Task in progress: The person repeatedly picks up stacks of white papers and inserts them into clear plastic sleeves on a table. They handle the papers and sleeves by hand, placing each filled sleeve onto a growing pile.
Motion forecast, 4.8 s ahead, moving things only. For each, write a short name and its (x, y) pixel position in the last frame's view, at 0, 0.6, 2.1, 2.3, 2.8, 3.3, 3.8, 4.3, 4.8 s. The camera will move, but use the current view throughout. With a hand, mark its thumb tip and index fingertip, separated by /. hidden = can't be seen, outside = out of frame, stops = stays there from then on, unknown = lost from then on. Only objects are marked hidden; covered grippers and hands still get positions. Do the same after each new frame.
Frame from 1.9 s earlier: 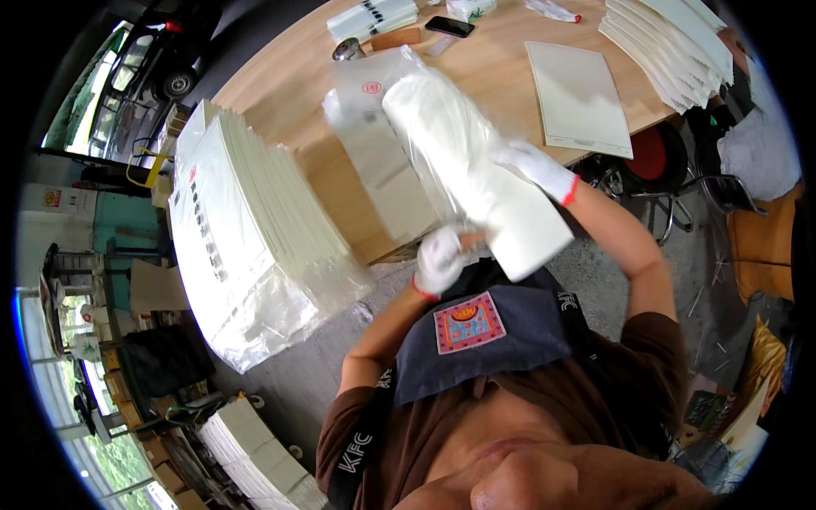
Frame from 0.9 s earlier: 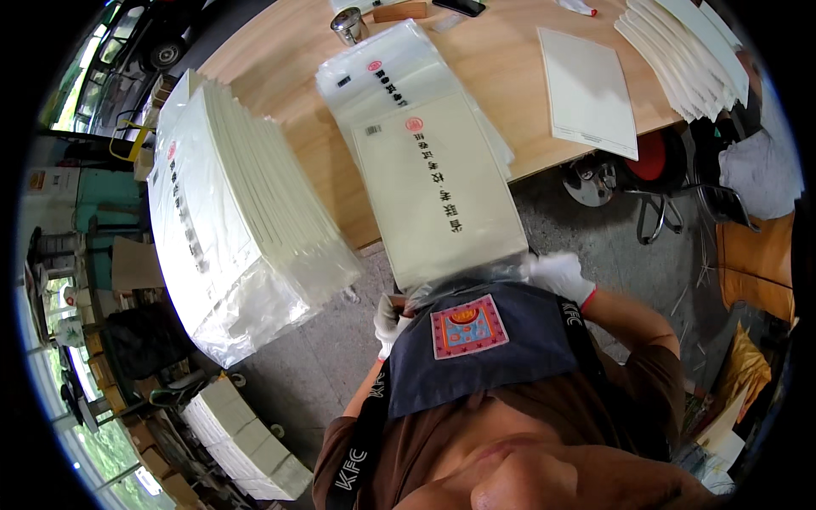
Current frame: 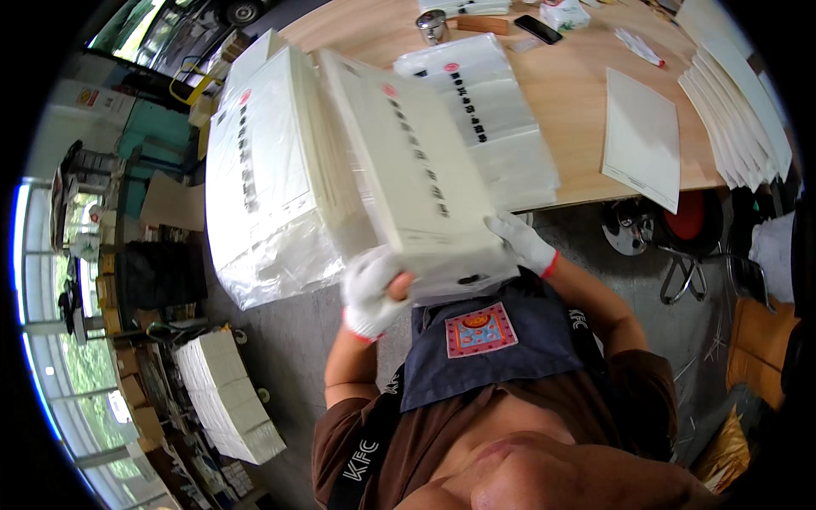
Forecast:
white paper bundle: (414, 159) (254, 150) stops
clear printed plastic sleeve: (417, 166) (254, 159) stops
white paper bundle: (641, 138) (641, 138) (641, 138) (646, 143) (613, 171) (576, 192) (543, 150) (531, 193) (496, 172)
clear printed plastic sleeve: hidden (470, 125) (496, 125) (475, 116) (488, 139) (483, 136) (485, 122) (475, 112) (480, 143)
left hand: (413, 262)/(405, 267) (325, 275)/(332, 273) (519, 196)/(531, 180) (489, 168)/(493, 163) (561, 162)/(566, 171) (551, 207)/(540, 188) (468, 110)/(473, 85) (487, 242)/(496, 225) (511, 202)/(521, 192)
right hand: (488, 220)/(474, 215) (379, 264)/(391, 261) (505, 194)/(504, 176) (647, 185)/(658, 190) (632, 231)/(623, 226) (595, 208)/(583, 200) (582, 222)/(587, 206) (554, 179)/(539, 181) (513, 212)/(515, 188)

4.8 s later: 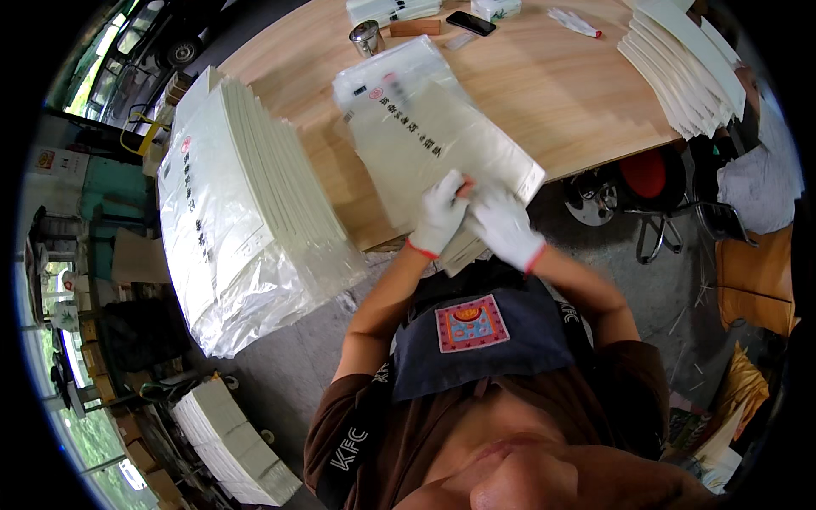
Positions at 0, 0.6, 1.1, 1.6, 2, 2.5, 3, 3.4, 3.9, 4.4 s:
white paper bundle: (449, 172) (444, 202) (439, 161) (386, 166) (197, 179) (214, 187) (183, 202) stops
clear printed plastic sleeve: (427, 147) (441, 191) (441, 172) (392, 174) (202, 194) (217, 199) (184, 210) stops
left hand: (469, 199)/(477, 187) (409, 290)/(401, 297) (405, 291)/(401, 289) (387, 270)/(374, 272) (162, 328)/(158, 320) (183, 311)/(181, 285) (328, 298)/(335, 295) (459, 216)/(472, 214) (595, 72)/(598, 77) (612, 54)/(615, 59)
right hand: (473, 207)/(470, 184) (524, 266)/(532, 264) (528, 256)/(532, 260) (457, 229)/(440, 227) (256, 218)/(287, 224) (255, 204)/(264, 161) (377, 279)/(368, 270) (510, 202)/(503, 197) (701, 159)/(697, 156) (709, 172)/(706, 174)

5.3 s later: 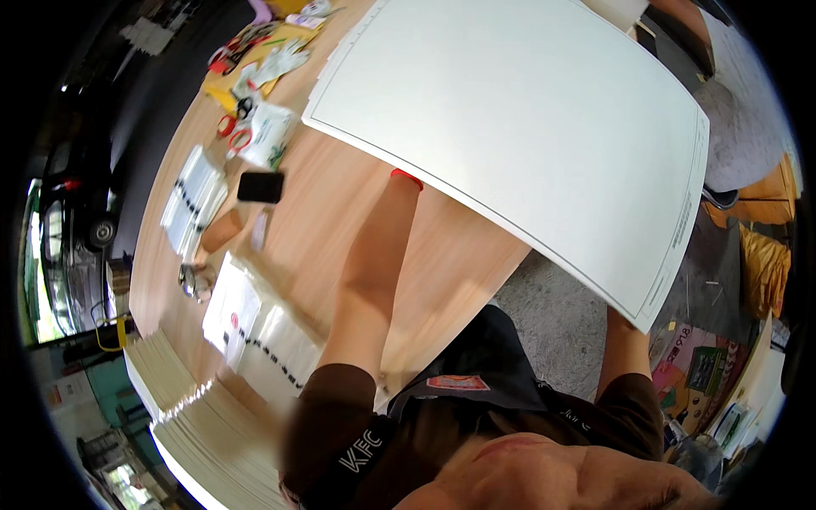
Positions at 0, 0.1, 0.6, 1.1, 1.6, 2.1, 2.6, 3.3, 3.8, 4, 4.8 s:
tall staggered stack of papers: (516, 140) (501, 163) (417, 255) (424, 270) stops
white paper bundle: hidden hidden hidden (394, 338) (394, 338) (394, 338) (394, 338) (366, 328) (355, 419) (338, 427) (367, 428)
clear printed plastic sleeve: (268, 342) (268, 342) (268, 342) (268, 342) (289, 358) (295, 378) (329, 435) (286, 406) (253, 436) (287, 456) (262, 444)
left hand: (409, 119)/(417, 112) (397, 134)/(405, 127) (341, 213)/(347, 201) (336, 379)/(331, 375) (327, 389)/(329, 388) (266, 410)/(258, 396) (396, 479)/(407, 477) (340, 421)/(339, 394) (291, 458)/(300, 443) (334, 480)/(315, 460) (377, 488)/(372, 482)
right hand: (638, 260)/(632, 252) (631, 279)/(626, 271) (586, 298)/(578, 289) (489, 322)/(482, 317) (385, 401)/(383, 393) (370, 378)/(382, 374) (351, 438)/(350, 426) (449, 439)/(437, 431) (426, 494)/(422, 474) (377, 489)/(361, 461) (380, 453)/(374, 440)

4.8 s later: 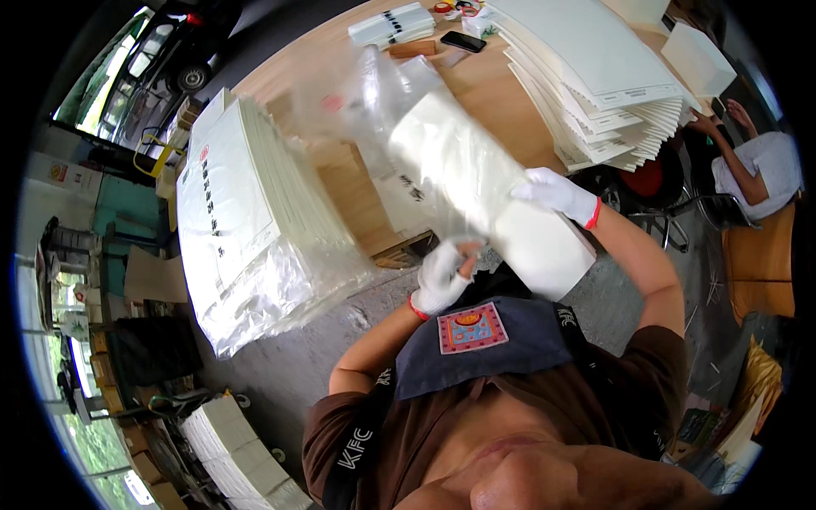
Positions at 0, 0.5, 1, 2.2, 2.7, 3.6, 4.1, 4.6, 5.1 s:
white paper bundle: (491, 191) (439, 172) (432, 213) (244, 189) (219, 199) stops
clear printed plastic sleeve: (395, 134) (416, 155) (424, 195) (249, 205) (222, 208) stops
white paper bundle: (599, 48) (599, 48) (599, 48) (599, 48) (599, 48) (599, 48) (599, 48) (588, 49) (559, 102)
clear printed plastic sleeve: hidden hidden hidden (407, 138) (407, 138) (431, 134) (455, 135) (455, 116) (446, 117)
left hand: (474, 255)/(478, 237) (477, 201)/(481, 190) (407, 286)/(401, 290) (214, 318)/(195, 304) (326, 316)/(320, 312) (419, 139)/(420, 135) (511, 192)/(518, 182) (478, 152)/(482, 145) (496, 113)/(504, 108)
right hand: (514, 191)/(502, 192) (462, 214)/(457, 189) (511, 248)/(519, 240) (365, 211)/(367, 223) (357, 255)/(365, 267) (452, 175)/(460, 172) (447, 165)/(452, 157) (604, 111)/(600, 94) (566, 165)/(571, 132)

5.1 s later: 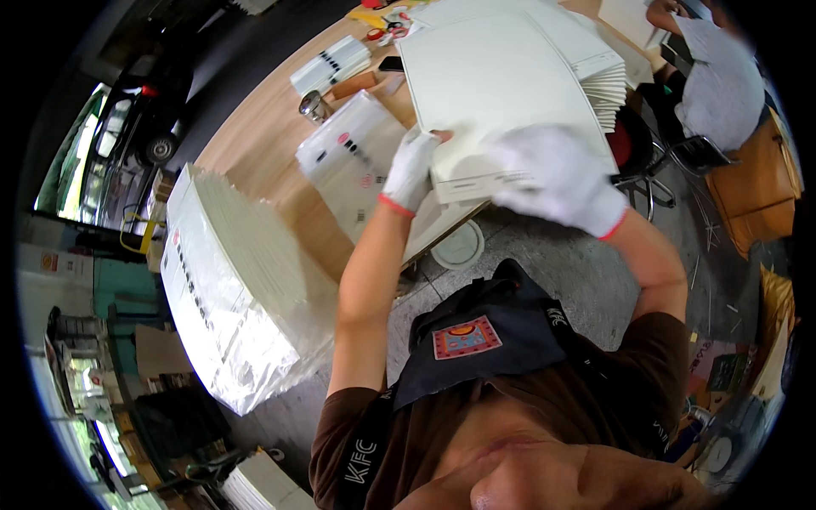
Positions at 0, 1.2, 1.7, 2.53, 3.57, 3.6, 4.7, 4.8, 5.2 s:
white paper bundle: (497, 108) (457, 210) (414, 200) (412, 238) (254, 252) (230, 262) (204, 279) stops
clear printed plastic sleeve: (370, 172) (353, 186) (371, 184) (403, 228) (257, 262) (236, 275) (207, 287) stops
clear printed plastic sleeve: hidden hidden hidden hidden (367, 177) (367, 177) (380, 182) stops
left hand: (439, 136)/(448, 127) (407, 215)/(403, 186) (461, 202)/(461, 185) (421, 325)/(415, 326) (286, 356)/(285, 361) (251, 377)/(253, 377) (403, 198)/(401, 202) (401, 188)/(397, 189) (388, 166)/(386, 153)
right hand: (515, 175)/(512, 139) (490, 212)/(495, 198) (427, 204)/(426, 194) (503, 262)/(505, 259) (373, 254)/(363, 259) (351, 257)/(345, 261) (424, 220)/(428, 228) (415, 194)/(420, 197) (421, 188)/(428, 194)

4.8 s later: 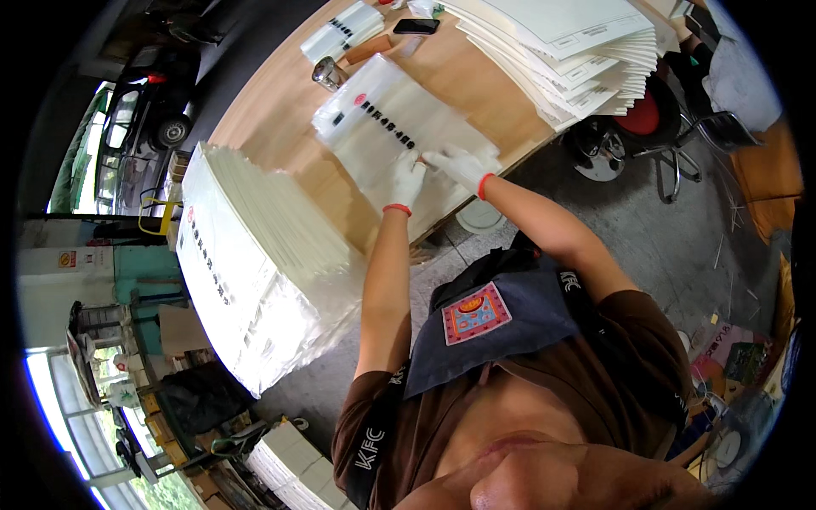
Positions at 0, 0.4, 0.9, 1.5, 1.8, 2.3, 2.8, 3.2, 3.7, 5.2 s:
white paper bundle: (567, 23) (567, 23) (567, 23) (550, 44) (491, 70) (448, 137) (442, 158) (420, 179) (437, 200) (223, 256)
clear printed plastic sleeve: (403, 143) (398, 142) (403, 146) (392, 145) (406, 158) (394, 159) (394, 134) (404, 167) (438, 203) (227, 264)
left hand: (421, 153)/(418, 154) (406, 131)/(403, 117) (445, 146)/(444, 136) (468, 67)/(484, 64) (460, 123)/(448, 96) (351, 129)/(360, 108) (484, 183)/(494, 166) (466, 226)/(467, 211) (441, 299)/(434, 304) (408, 263)/(400, 255)
right hand: (437, 159)/(442, 162) (442, 152)/(450, 158) (497, 146)/(493, 138) (537, 128)/(532, 102) (538, 114)/(533, 72) (541, 170)/(541, 153) (463, 165)/(458, 159) (486, 198)/(478, 174) (530, 245)/(541, 240) (426, 279)/(437, 281)

